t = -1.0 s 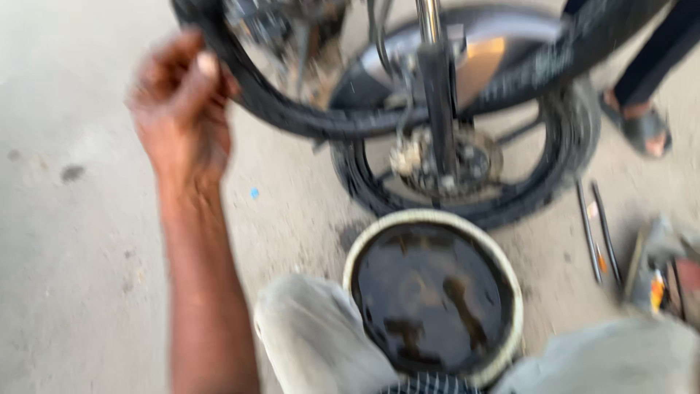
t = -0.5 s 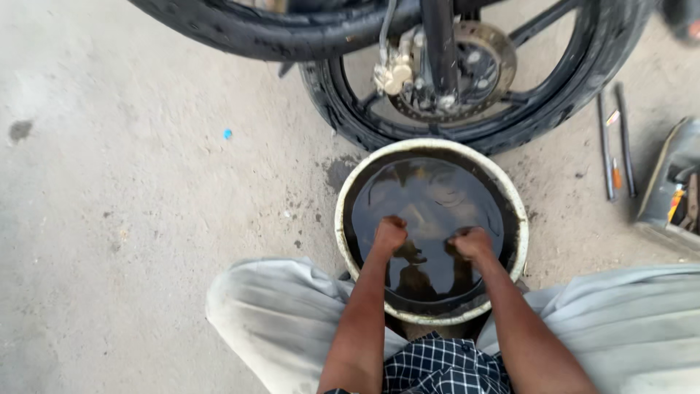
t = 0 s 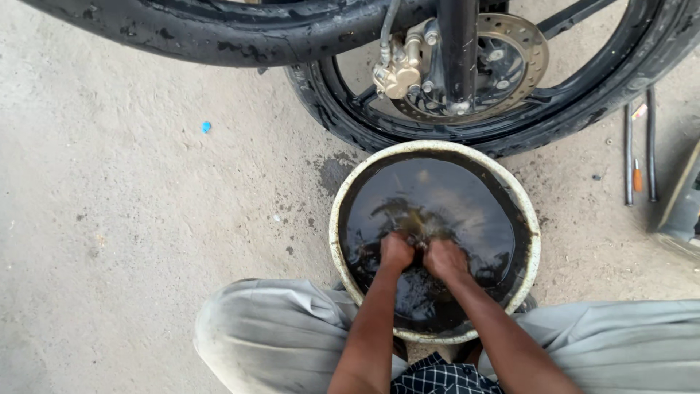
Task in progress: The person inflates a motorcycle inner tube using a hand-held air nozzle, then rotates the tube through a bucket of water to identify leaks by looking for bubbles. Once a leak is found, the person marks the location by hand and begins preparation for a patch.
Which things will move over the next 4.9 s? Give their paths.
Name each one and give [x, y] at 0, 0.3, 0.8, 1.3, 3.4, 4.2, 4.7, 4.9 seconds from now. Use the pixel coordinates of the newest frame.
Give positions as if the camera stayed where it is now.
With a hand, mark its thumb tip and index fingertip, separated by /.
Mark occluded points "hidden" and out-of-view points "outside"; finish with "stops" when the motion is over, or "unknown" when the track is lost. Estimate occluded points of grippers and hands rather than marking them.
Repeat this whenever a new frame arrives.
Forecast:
left hand: [412, 240]/[408, 235] [404, 189]/[424, 197] [399, 193]/[415, 190] [441, 228]/[446, 224] [198, 268]/[219, 249] [284, 295]/[298, 280] [291, 252]/[300, 242] [328, 235]/[328, 226]
right hand: [423, 247]/[434, 261] [383, 234]/[392, 237] [415, 233]/[403, 217] [445, 206]/[437, 226] outside [580, 311]/[579, 307] [668, 211]/[670, 211] [553, 195]/[563, 200]

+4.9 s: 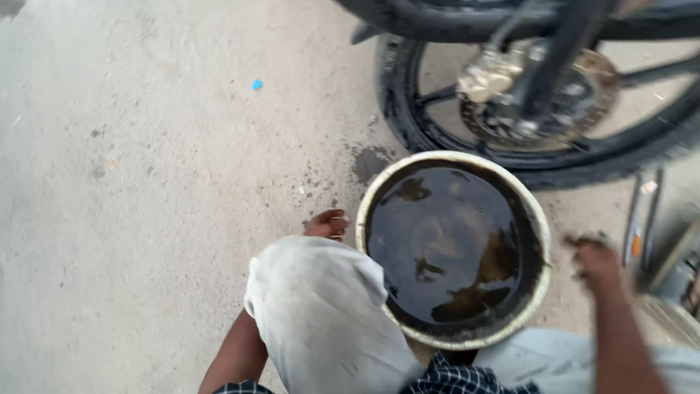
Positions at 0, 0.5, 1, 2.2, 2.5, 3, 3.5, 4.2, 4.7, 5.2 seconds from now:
white basin of water: [453, 250] [463, 246] [418, 227] [239, 226] [230, 235] [222, 224] stops
black inflated inner tube: [448, 20] [448, 20] [448, 20] [448, 20] [448, 20] [448, 20] [448, 20] [448, 20] [319, 198] [343, 217]
motorcycle front wheel: [541, 93] [541, 93] [541, 93] [541, 93] [541, 93] [541, 93] [526, 111] [537, 125] [543, 152] [550, 155]
left hand: [352, 213]/[350, 206] [373, 233]/[377, 226] [329, 226]/[329, 217] [163, 250]/[158, 250] [159, 264]/[152, 265] unknown
right hand: [565, 231]/[570, 240] [540, 241]/[550, 247] [496, 216]/[504, 217] [301, 182]/[307, 185] [295, 190]/[299, 189] [412, 195]/[410, 187] outside outside [676, 147]/outside [631, 167]/[689, 172]

